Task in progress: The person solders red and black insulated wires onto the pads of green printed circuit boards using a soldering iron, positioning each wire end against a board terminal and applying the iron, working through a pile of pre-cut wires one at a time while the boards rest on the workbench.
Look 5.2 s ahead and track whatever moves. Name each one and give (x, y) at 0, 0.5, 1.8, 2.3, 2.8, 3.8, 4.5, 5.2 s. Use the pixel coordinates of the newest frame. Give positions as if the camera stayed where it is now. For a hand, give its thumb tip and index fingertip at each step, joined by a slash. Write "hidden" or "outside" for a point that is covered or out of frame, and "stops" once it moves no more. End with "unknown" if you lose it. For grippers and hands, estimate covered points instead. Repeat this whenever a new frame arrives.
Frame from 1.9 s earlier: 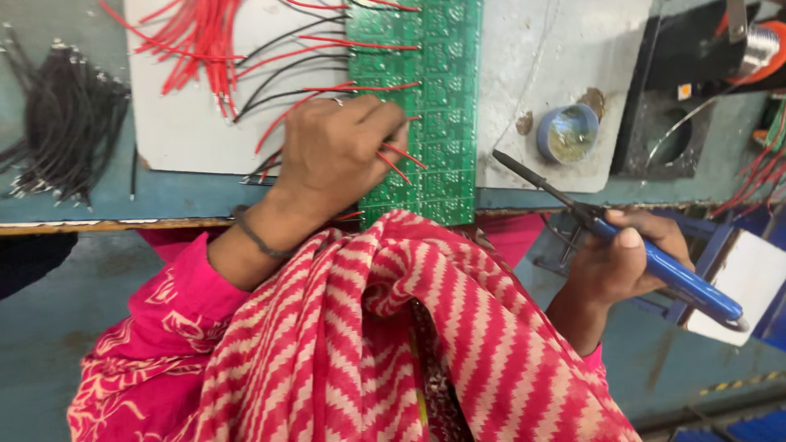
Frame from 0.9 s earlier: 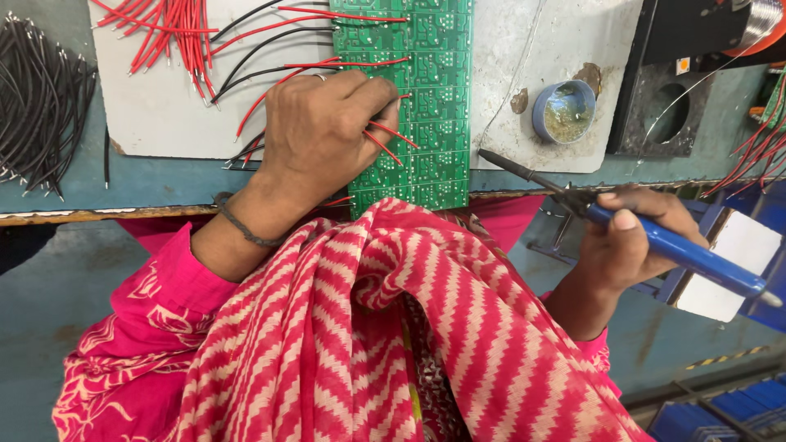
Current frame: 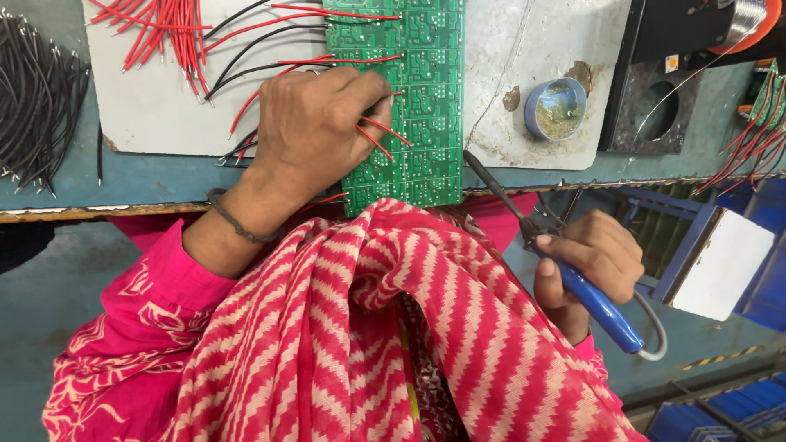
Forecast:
blue soldering iron: (559, 260) (561, 248) (558, 152) (549, 153) (565, 161) (578, 164) (595, 199) (584, 206)
red wire: (397, 93) (397, 92) (392, 93) hidden hidden hidden (379, 95) (379, 95)
red wire: (387, 130) (389, 127) (392, 102) (396, 123) (396, 122) (387, 96) (388, 113) (389, 130)
red wire: (376, 144) (379, 140) (385, 118) (387, 138) (388, 137) (377, 110) hidden hidden
left hand: (383, 96)/(371, 101) (383, 95)/(372, 97) (391, 95)/(374, 94) (389, 97)/(379, 97) (390, 99)/(383, 94) (377, 111)/(378, 87) (357, 109)/(362, 50) (383, 138)/(376, 128)
right hand: (541, 250)/(549, 237) (552, 235)/(558, 224) (582, 152)/(570, 138) (572, 153)/(560, 141) (590, 164)/(584, 149) (603, 169)/(599, 154) (623, 210)/(618, 192) (616, 217)/(612, 196)

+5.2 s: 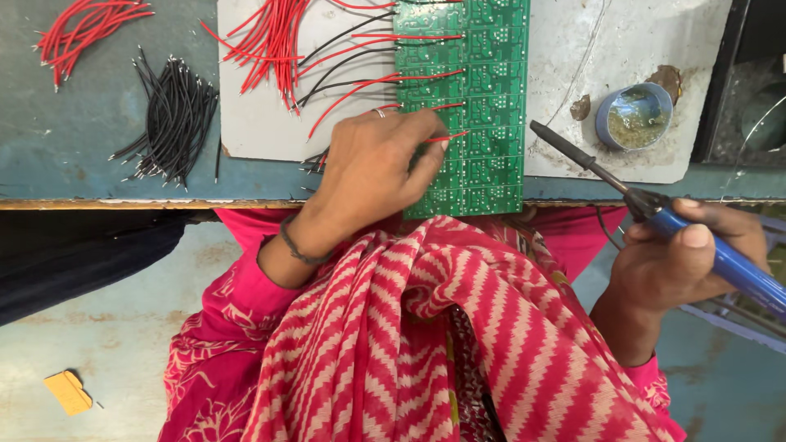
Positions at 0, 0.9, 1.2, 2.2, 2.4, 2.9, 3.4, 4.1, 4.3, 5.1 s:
blue soldering iron: (667, 221) (622, 205) (616, 203) (611, 205) (609, 213) (616, 203) (618, 207) (690, 217) (692, 213) (637, 250)
right hand: (707, 234)/(706, 212) (647, 204)/(636, 192) (637, 201)/(622, 192) (623, 205)/(618, 190) (612, 212)/(631, 193) (633, 196)/(623, 188) (625, 195)/(636, 191) (721, 215)/(707, 211) (717, 207)/(699, 206) (634, 235)/(642, 229)

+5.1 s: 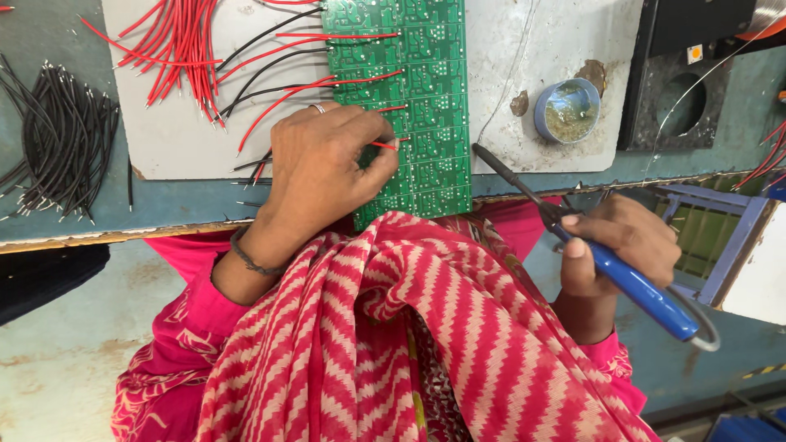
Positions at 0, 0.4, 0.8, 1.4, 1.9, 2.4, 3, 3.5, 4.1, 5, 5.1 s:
blue soldering iron: (580, 242) (579, 239) (641, 213) (560, 190) (571, 197) (611, 194) (583, 229) (606, 220) (632, 220) (577, 219) (573, 217)
red wire: (403, 139) (402, 139) (380, 138) (383, 136) (383, 137) (384, 138) (381, 138) (373, 136) (345, 131) stops
red wire: (383, 145) (384, 144) (388, 126) (393, 121) (393, 122) (391, 124) (388, 125) (370, 126) (384, 145) (403, 173) (403, 173)
left hand: (389, 145)/(381, 141) (390, 143)/(383, 141) (397, 137)/(378, 130) (395, 137)/(376, 128) (395, 136)/(376, 129) (394, 136)/(375, 127) (393, 139)/(376, 130) (390, 144)/(368, 125) (345, 130)/(346, 97) (400, 179)/(390, 173) (399, 179)/(390, 173)
right hand: (576, 228)/(582, 221) (578, 229)/(584, 218) (679, 216)/(666, 204) (580, 188)/(567, 175) (593, 193)/(588, 180) (641, 196)/(640, 185) (588, 229)/(593, 215) (623, 223)/(623, 208) (671, 229)/(653, 214) (611, 214)/(599, 202) (602, 210)/(591, 198)

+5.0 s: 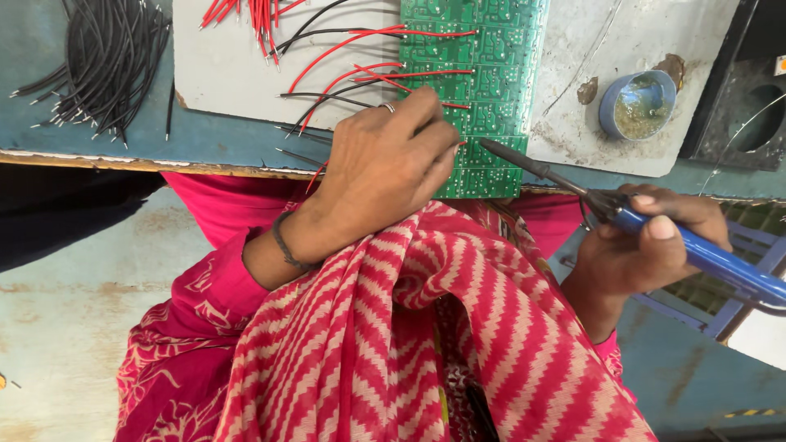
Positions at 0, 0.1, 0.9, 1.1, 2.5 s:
blue soldering iron: (632, 221) (629, 219) (622, 221) (617, 227) (645, 214)
right hand: (677, 219)/(659, 206) (667, 213)/(651, 202) (646, 215)/(671, 206) (634, 219)/(664, 213) (689, 212)/(681, 203)

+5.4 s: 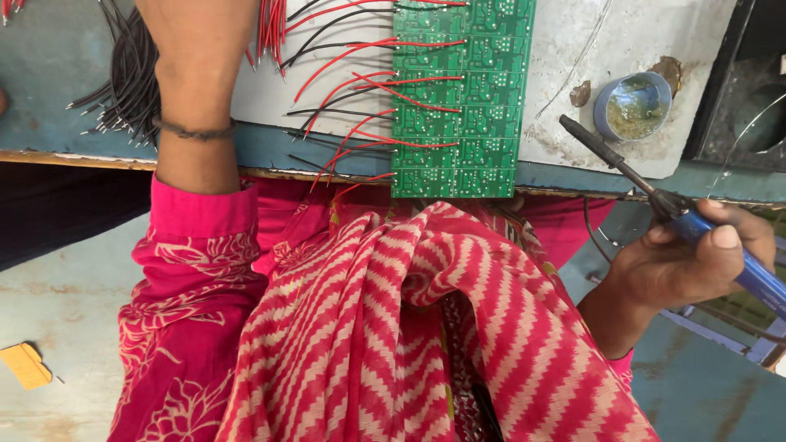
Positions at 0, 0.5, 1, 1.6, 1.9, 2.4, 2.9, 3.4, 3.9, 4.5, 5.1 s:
blue soldering iron: (690, 225) (690, 228) (727, 204) (717, 102) (714, 141) (689, 175) (680, 176) (682, 168) (684, 169) (674, 180) (732, 155)
small blue flux cup: (632, 107) (632, 107) (632, 107) (634, 107) (615, 135) (580, 163) (575, 166) (575, 161) (571, 166) (562, 177) (635, 141)
red wire: hidden hidden hidden (529, 151) (533, 162) (544, 173) (552, 172) (545, 164) (505, 153) (508, 149) (457, 101)
right hand: (737, 238)/(731, 215) (740, 242)/(728, 220) (744, 251)/(756, 209) (585, 131)/(696, 102) (567, 155)/(690, 139) (535, 182)/(654, 187) (528, 186)/(644, 191) (533, 180)/(647, 183) (535, 189)/(649, 187) (522, 195)/(632, 202) (591, 162)/(710, 158)

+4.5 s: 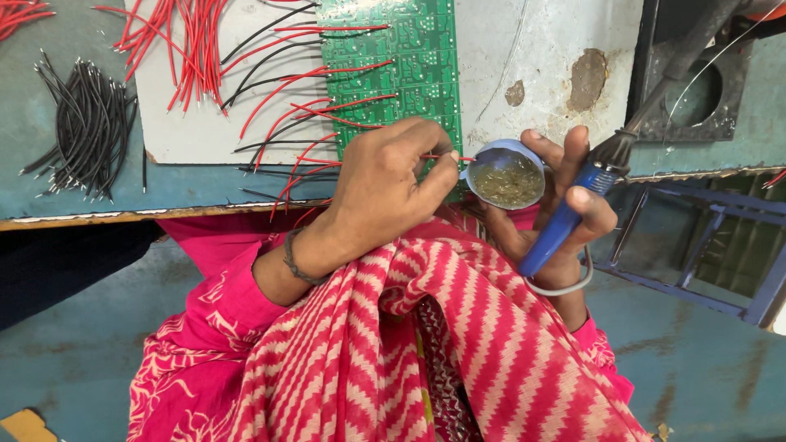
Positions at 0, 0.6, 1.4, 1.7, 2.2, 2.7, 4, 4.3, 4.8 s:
blue soldering iron: (604, 166) (658, 134) (650, 174) (655, 166) (607, 212) (592, 212) (601, 192) (654, 180) (653, 173)
small blue flux cup: (506, 176) (572, 131) (569, 118) stops
red wire: (445, 157) (381, 121) (391, 182) (393, 186) stops
left hand: (449, 158)/(442, 154) (369, 128)/(365, 122) (383, 188)/(376, 180) (384, 193)/(377, 182) (383, 196)/(377, 189) (382, 192)/(377, 184) (383, 191)/(376, 183) (385, 193)/(378, 183) (387, 195)/(383, 179)
right hand: (475, 197)/(565, 192) (537, 156)/(637, 140) (613, 185)/(665, 169) (638, 202)/(696, 171) (623, 222)/(635, 206) (605, 220)/(628, 214) (620, 196)/(634, 179) (703, 188)/(690, 175) (696, 169)/(659, 167)

